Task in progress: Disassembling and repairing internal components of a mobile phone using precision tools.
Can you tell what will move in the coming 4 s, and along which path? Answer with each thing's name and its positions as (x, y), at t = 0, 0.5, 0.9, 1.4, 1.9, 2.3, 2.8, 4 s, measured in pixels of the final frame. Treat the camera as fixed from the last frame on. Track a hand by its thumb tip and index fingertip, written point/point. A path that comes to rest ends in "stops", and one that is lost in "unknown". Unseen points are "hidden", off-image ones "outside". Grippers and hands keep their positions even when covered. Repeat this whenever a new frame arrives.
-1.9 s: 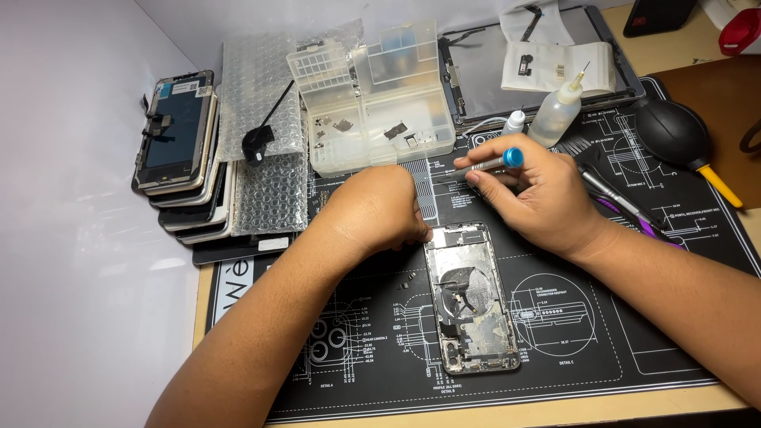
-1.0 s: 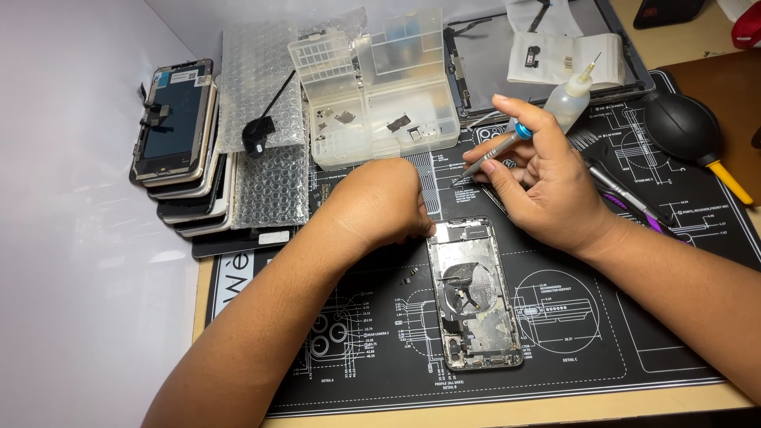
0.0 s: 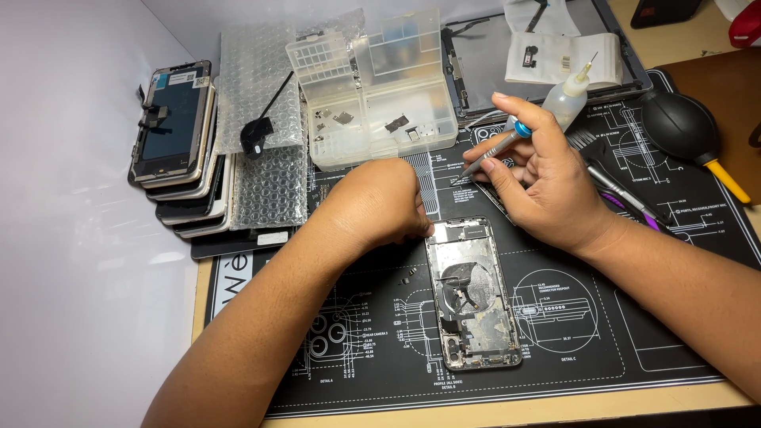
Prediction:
silver precision screwdriver with blue cap: (491, 153) (497, 150) (505, 194) (497, 195) (486, 202) stops
right hand: (484, 167)/(495, 101) (489, 166)/(516, 89) (497, 201)/(510, 164) (492, 203)/(496, 163) (476, 219)/(478, 180) (481, 210)/(475, 181) stops

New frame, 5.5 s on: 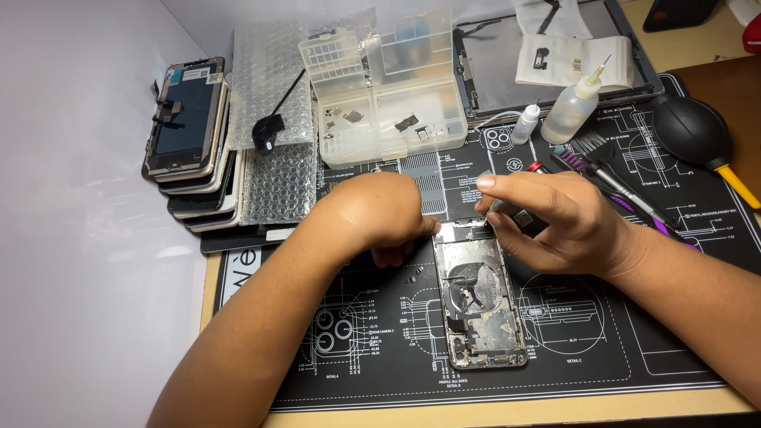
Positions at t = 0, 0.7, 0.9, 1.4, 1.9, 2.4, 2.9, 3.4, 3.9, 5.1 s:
silver precision screwdriver with blue cap: (496, 204) (488, 170) (483, 166) (474, 163) (471, 162) (475, 161) (481, 159) (489, 156) (489, 160) (501, 154)
left hand: (438, 223)/(406, 259) (438, 217)/(390, 241) (433, 219)/(388, 235) (431, 219)/(390, 239) stops
right hand: (493, 216)/(490, 185) (473, 174)/(474, 164) (471, 165)/(470, 155) (471, 162)/(465, 154) (470, 161)/(465, 153) (471, 161)/(467, 152) (476, 159)/(472, 150) (480, 175)/(527, 81) (477, 170)/(499, 105) (489, 169)/(540, 83)

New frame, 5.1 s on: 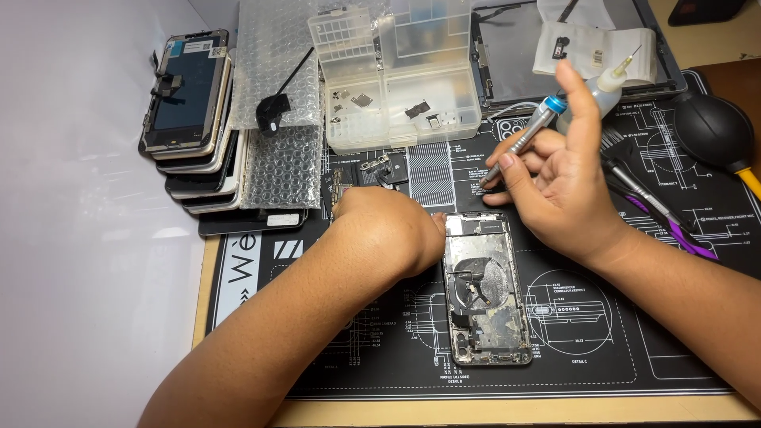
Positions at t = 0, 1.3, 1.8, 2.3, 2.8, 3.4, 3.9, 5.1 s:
silver precision screwdriver with blue cap: (517, 145) (504, 174) (498, 190) (494, 193) (499, 188) (501, 188) (498, 190) (478, 157)
left hand: (444, 208)/(395, 232) (444, 209)/(395, 231) (444, 208)/(398, 231) (441, 207)/(396, 236) (443, 208)/(397, 232) (440, 208)/(398, 233) (437, 209)/(400, 233) (439, 216)/(413, 246)
right hand: (503, 161)/(564, 71) (495, 198)/(515, 136) (491, 208)/(504, 159) (478, 218)/(500, 163) (481, 203)/(506, 165) (487, 203)/(508, 164) (493, 203)/(501, 165) (472, 163)/(466, 150)

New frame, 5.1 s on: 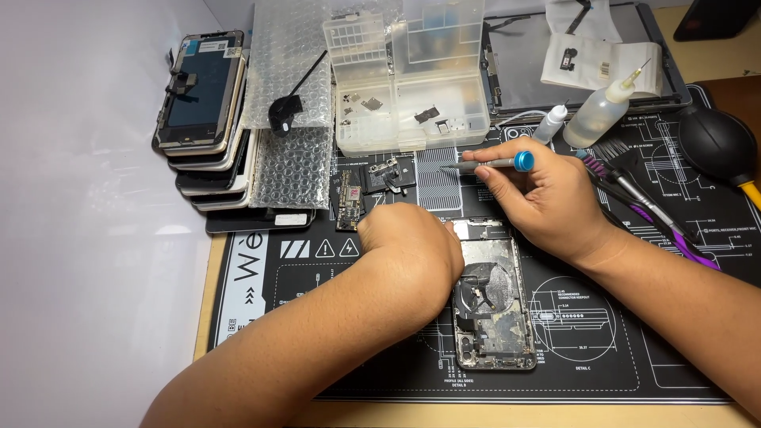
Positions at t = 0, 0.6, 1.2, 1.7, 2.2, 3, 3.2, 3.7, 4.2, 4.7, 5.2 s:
silver precision screwdriver with blue cap: (487, 164) (521, 149) (520, 150) (520, 153) (524, 151) (525, 150) (527, 151) (526, 152) (528, 150) (528, 149) (525, 157)
left hand: (445, 222)/(418, 250) (433, 245)/(440, 235) (532, 306)/(506, 257) (530, 313)/(502, 268) (541, 311)/(504, 266) (554, 319)/(502, 267) (553, 317)/(503, 267) (547, 314)/(503, 267) (547, 313)/(504, 266) (546, 313)/(504, 266) (569, 334)/(503, 269)
right hand: (481, 170)/(476, 157) (508, 164)/(539, 98) (517, 158)/(549, 87) (515, 159)/(540, 91) (518, 157)/(543, 90) (517, 156)/(542, 92) (518, 153)/(544, 93) (516, 150)/(543, 93) (515, 148)/(542, 91) (515, 148)/(542, 91) (511, 165)/(547, 90)

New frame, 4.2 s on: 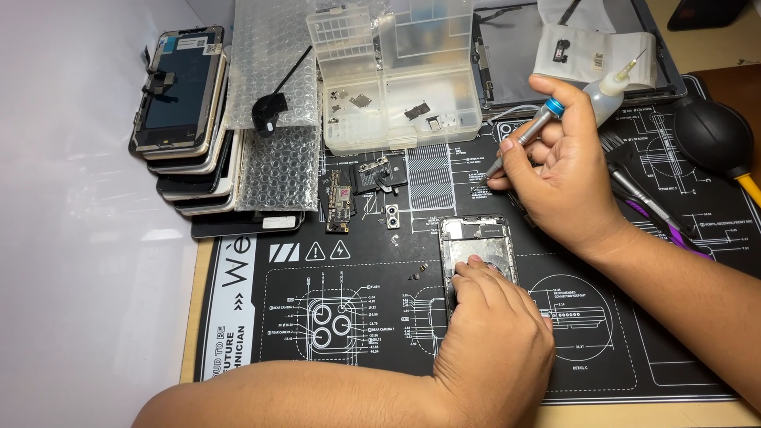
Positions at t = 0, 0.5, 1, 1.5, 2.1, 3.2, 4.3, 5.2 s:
silver precision screwdriver with blue cap: (518, 145) (519, 144) (516, 153) (488, 200) (472, 204) (469, 209) (468, 208) (458, 216)
left hand: (541, 312)/(496, 265) (540, 311)/(496, 265) (563, 332)/(495, 267) (581, 353)/(499, 272) (538, 309)/(501, 269) (590, 345)/(507, 274) (589, 343)/(506, 272) (589, 344)/(511, 278)
right hand: (505, 144)/(531, 84) (505, 143)/(532, 84) (501, 161)/(536, 83) (479, 213)/(516, 156) (469, 220)/(492, 172) (467, 226)/(481, 181) (468, 223)/(481, 177) (465, 231)/(468, 186)

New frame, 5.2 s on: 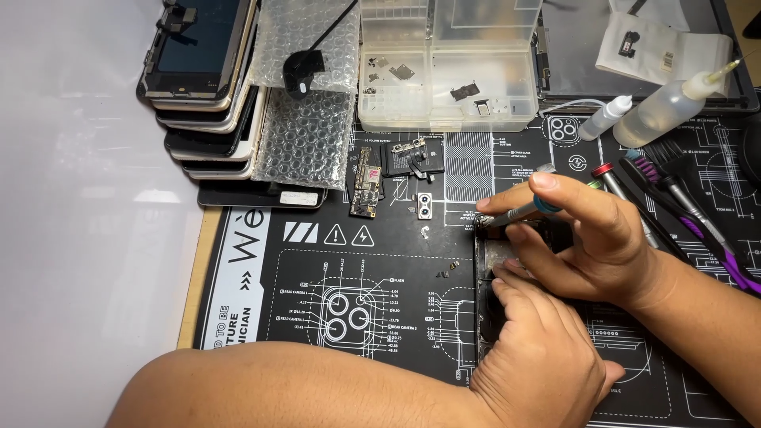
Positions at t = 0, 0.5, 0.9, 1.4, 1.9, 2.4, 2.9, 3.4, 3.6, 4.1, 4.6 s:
silver precision screwdriver with blue cap: (515, 215) (518, 213) (537, 201) (545, 161) (540, 159) (540, 157) (552, 154) (554, 145) stops
left hand: (621, 365)/(546, 286) (623, 364)/(541, 281) (622, 363)/(538, 279) stops
right hand: (514, 232)/(540, 184) (509, 232)/(539, 186) (515, 221)/(573, 158) (527, 184)/(586, 113) (525, 180)/(576, 105) (531, 175)/(572, 106) (530, 169)/(594, 93) (531, 151)/(587, 82) (532, 150)/(587, 80) (537, 148)/(587, 82) (537, 144)/(581, 86)

